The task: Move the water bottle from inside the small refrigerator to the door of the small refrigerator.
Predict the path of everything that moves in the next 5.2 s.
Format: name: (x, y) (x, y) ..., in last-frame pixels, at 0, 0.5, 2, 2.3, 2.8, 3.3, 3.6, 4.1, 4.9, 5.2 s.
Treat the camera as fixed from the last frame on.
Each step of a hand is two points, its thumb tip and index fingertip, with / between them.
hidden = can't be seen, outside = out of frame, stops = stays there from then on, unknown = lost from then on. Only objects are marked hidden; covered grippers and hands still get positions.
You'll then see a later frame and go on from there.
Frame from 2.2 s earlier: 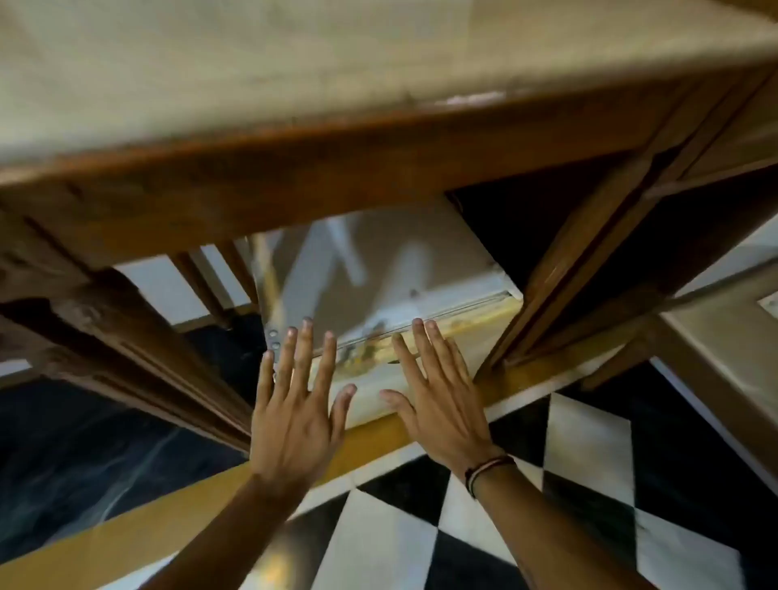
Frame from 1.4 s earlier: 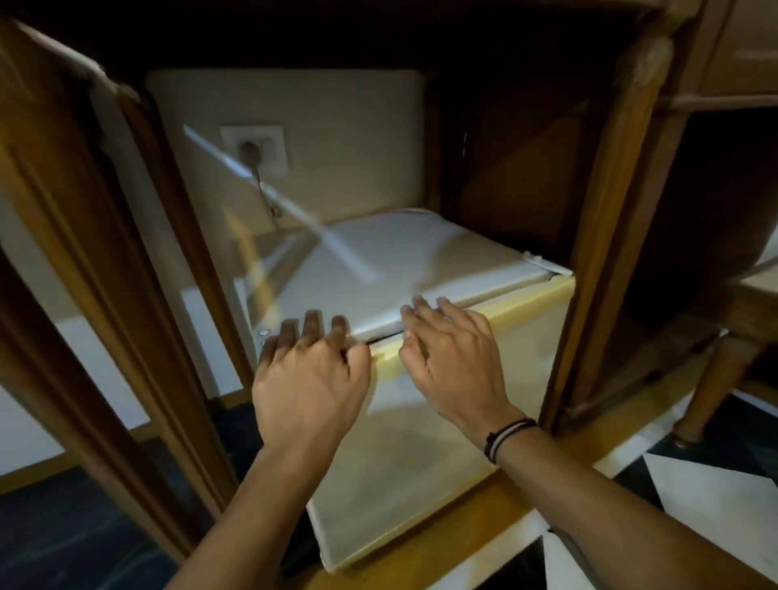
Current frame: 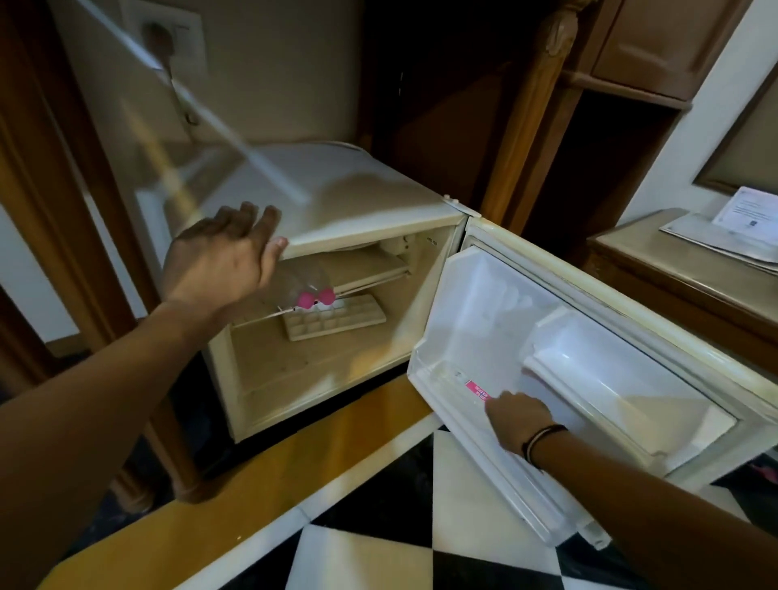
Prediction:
water bottle with pink cap: (474, 393) (478, 393) (456, 351) stops
water bottle with pink cap: (311, 277) (311, 277) (311, 277) (311, 277) (316, 275) (342, 300) (424, 384) (488, 363) (484, 371) (490, 364)
left hand: (275, 239)/(260, 212) (278, 233)/(256, 217) (284, 231)/(262, 216) (279, 230)/(255, 217) (278, 230)/(249, 195) (282, 234)/(250, 203) (285, 238)/(250, 210) (277, 233)/(243, 200) (282, 232)/(240, 197) (279, 230)/(241, 189)
right hand: (508, 413)/(498, 406) (523, 414)/(521, 406) (469, 325)/(468, 308) (421, 307)/(427, 302) (320, 303)/(321, 276) (381, 333)/(377, 315) (419, 338)/(430, 332) (477, 309)/(487, 298) (488, 327)/(496, 313) (370, 304)/(385, 298)

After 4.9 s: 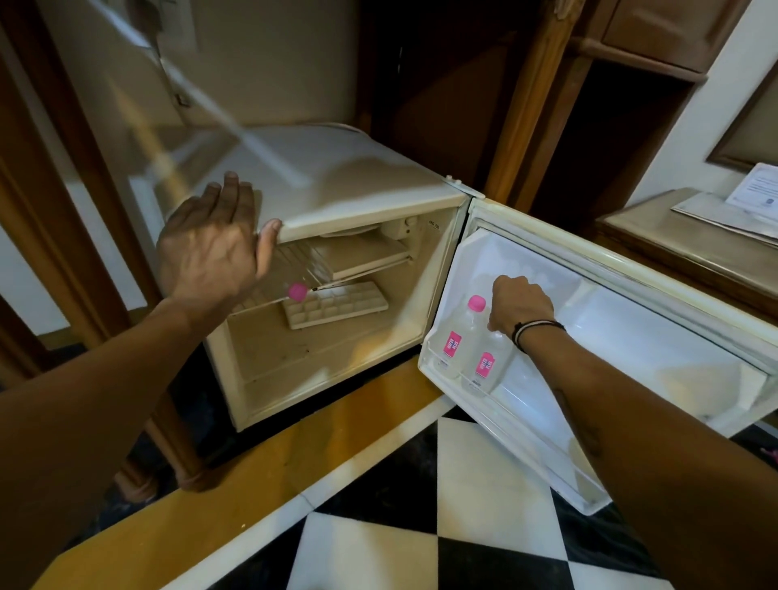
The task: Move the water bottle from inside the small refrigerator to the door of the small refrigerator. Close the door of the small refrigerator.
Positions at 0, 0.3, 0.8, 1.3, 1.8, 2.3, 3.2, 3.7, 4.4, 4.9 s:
small refrigerator door: (590, 347) (590, 347) (590, 347) (590, 347) (590, 347) (590, 347) (590, 347) (611, 358) (516, 410) (349, 350)
water bottle with pink cap: (283, 275) (283, 275) (283, 276) (350, 288) (502, 376) (528, 375) (523, 386) (524, 381) (524, 381) hidden
right hand: (492, 313)/(500, 298) (370, 292)/(385, 285) (286, 291)/(293, 276) (384, 300)/(386, 280) (493, 316)/(503, 313) (505, 316)/(504, 305) (511, 329)/(518, 317) (570, 278)/(598, 247) (476, 298)/(504, 282) (369, 248)/(371, 223)

